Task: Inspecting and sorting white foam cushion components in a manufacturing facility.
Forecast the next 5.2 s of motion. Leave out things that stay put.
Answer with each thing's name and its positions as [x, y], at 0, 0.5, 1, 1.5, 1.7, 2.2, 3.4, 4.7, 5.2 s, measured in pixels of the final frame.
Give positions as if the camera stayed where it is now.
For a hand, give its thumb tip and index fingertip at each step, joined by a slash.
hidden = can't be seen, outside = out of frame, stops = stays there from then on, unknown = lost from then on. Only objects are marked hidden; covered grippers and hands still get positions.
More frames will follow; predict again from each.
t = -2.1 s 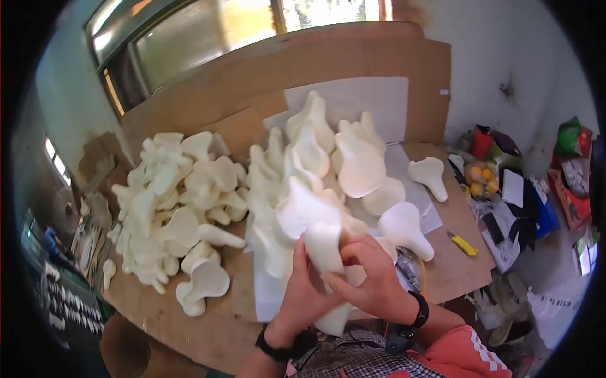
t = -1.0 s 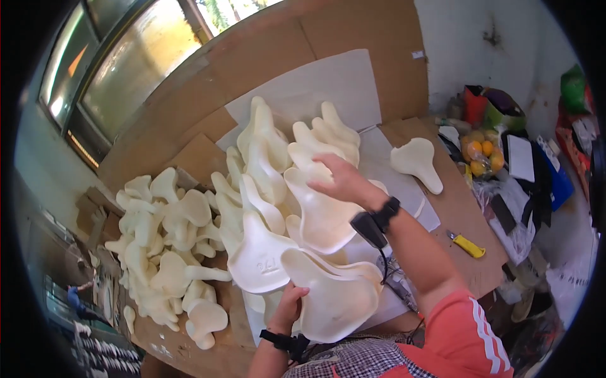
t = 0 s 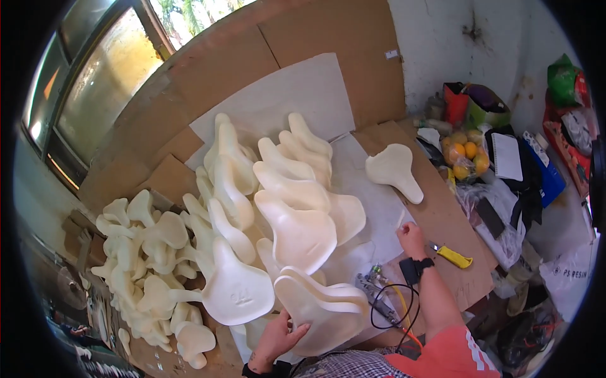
nested pair of white foam saddle cushions: [322, 314] [284, 331] stops
white foam saddle cushion with notched edge: [394, 169] [394, 169] [391, 171] [349, 171] [237, 286] outside outside outside outside
small white foam scrap: [401, 219] [410, 214] [407, 225] [402, 244] [334, 297] outside outside outside outside
left hand: [309, 327]/[295, 310] [287, 333]/[268, 306] [282, 317]/[266, 294] [269, 313]/[255, 277] [221, 329]/[207, 295] outside outside outside outside
right hand: [397, 232]/[401, 230] [409, 209]/[411, 210] [408, 191]/[408, 192] [401, 240]/[405, 238] [334, 319]/[335, 317] outside [215, 373]/[199, 376] outside outside

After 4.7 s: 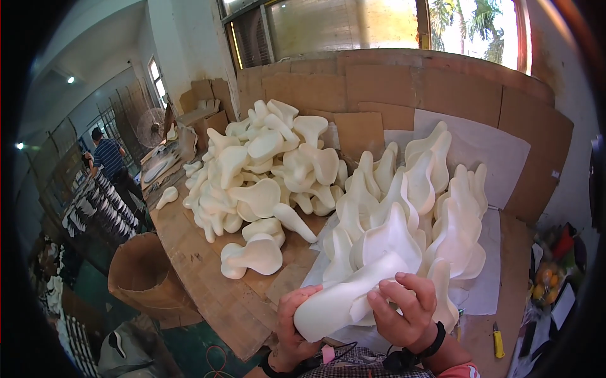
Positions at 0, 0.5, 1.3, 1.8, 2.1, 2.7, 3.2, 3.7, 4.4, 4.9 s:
white foam saddle cushion with notched edge: [346, 301] [348, 302] [351, 304] [353, 308] [353, 309] [353, 308] [355, 300] [355, 292] [353, 299] [353, 301]
small white foam scrap: [359, 308] [360, 311] [365, 313] [368, 318] hidden hidden hidden hidden hidden hidden
right hand: [377, 304]/[372, 296] [378, 305]/[373, 296] [380, 306]/[376, 297] [376, 316]/[375, 306] [374, 322]/[369, 318] [372, 321]/[364, 316] [390, 307]/[397, 287] [389, 301]/[396, 269] [388, 306]/[389, 280] [384, 311]/[385, 281]

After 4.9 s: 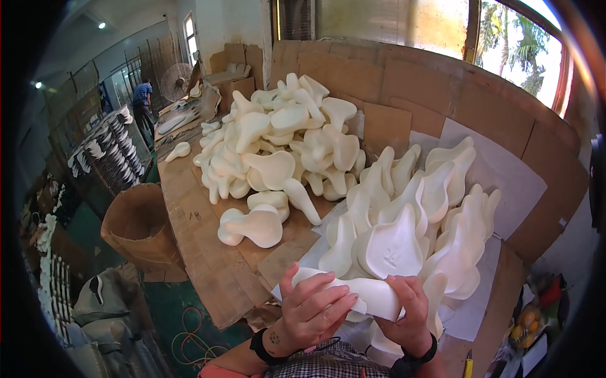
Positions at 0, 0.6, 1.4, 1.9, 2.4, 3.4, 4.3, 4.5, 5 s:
white foam saddle cushion with notched edge: [352, 293] [353, 291] [348, 287] [351, 294] [345, 297] [365, 305] [318, 283] [313, 266] [439, 263]
left hand: [347, 308]/[354, 300] [343, 303]/[355, 297] [318, 304]/[313, 264] [318, 302]/[326, 283] [316, 303]/[330, 294] [349, 326]/[357, 300] [278, 258]/[289, 245] [263, 250]/[280, 239] [325, 258]/[336, 237]
right hand: [378, 310]/[389, 279] [378, 311]/[388, 279] [379, 303]/[397, 275] [374, 307]/[391, 280] [366, 310]/[361, 295] [360, 315]/[372, 279] [363, 274]/[363, 251] [365, 284]/[366, 259] [445, 314]/[452, 295]

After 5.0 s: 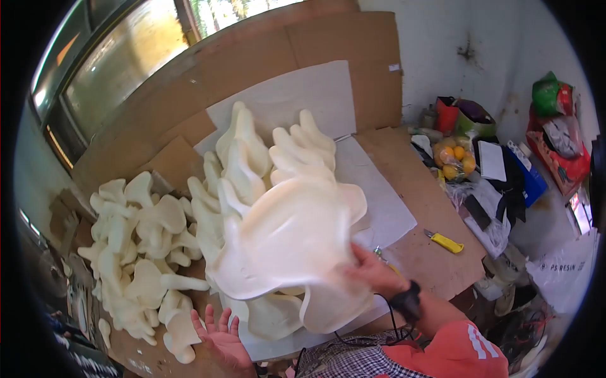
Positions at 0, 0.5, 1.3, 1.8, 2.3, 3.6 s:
white foam saddle cushion with notched edge: [289, 241] [393, 216] stops
metal spray gun with hoses: [383, 259] [383, 259] [426, 266] [466, 278] [466, 330] outside
white foam saddle cushion with embossed mark: [248, 266] [248, 266] [248, 266] [248, 266] [249, 270] [208, 288]
left hand: [196, 338]/[195, 309] [206, 315]/[203, 303] [245, 317]/[226, 302] [254, 310]/[244, 306] [233, 291]/[216, 279] [203, 315]/[194, 305]
right hand: [343, 271]/[336, 244] [407, 237]/[411, 229] [418, 285]/[420, 261] [457, 283]/[461, 261] [463, 305]/[468, 282] outside/[325, 371]

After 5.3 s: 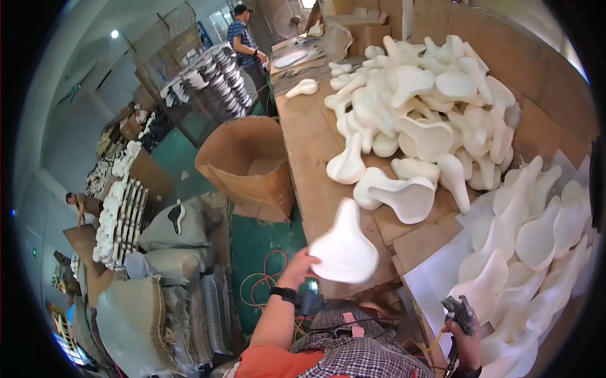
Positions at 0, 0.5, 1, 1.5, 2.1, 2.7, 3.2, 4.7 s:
metal spray gun with hoses: [460, 315] [394, 275] [387, 269] [360, 272] [333, 270] [335, 271] [362, 276] hidden
white foam saddle cushion with embossed mark: [344, 249] [214, 226] [233, 256] [248, 150] [282, 202] stops
large open cardboard box: [248, 165] [248, 165] [248, 165] [248, 165] [249, 162] [249, 194] [245, 211] [248, 224]
left hand: [324, 260]/[324, 251] [207, 238]/[208, 237] [221, 263]/[223, 262] [245, 160]/[243, 160] [267, 189]/[267, 188] [278, 250]/[277, 251] [266, 249]/[266, 248] [276, 326]/[276, 326]
right hand: [451, 324]/[456, 307] [388, 284]/[392, 269] [383, 279]/[384, 265] [353, 278]/[360, 270] [323, 274]/[335, 271] [326, 277]/[336, 269] [358, 285]/[359, 269] [384, 302]/[385, 287]

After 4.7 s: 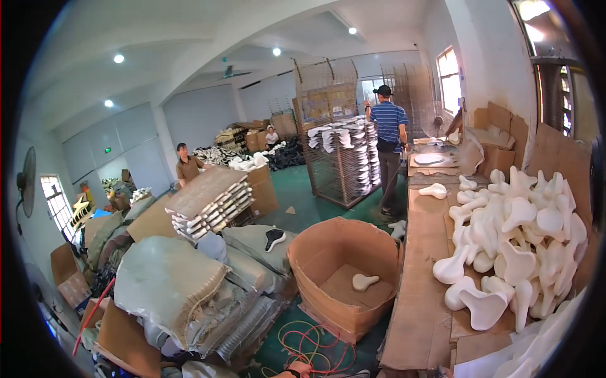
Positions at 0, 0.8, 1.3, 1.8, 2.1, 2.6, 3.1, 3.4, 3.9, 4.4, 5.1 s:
left hand: [310, 369]/[309, 369] outside [333, 370]/outside [323, 358]/[314, 351] [298, 280]/[271, 268] [281, 256]/[257, 245] [288, 262]/[270, 251] [292, 262]/[279, 254] [270, 247]/[252, 236] [291, 332]/[289, 333] [303, 367]/[304, 369]
right hand: outside/[433, 370] outside outside outside outside outside outside outside outside outside outside

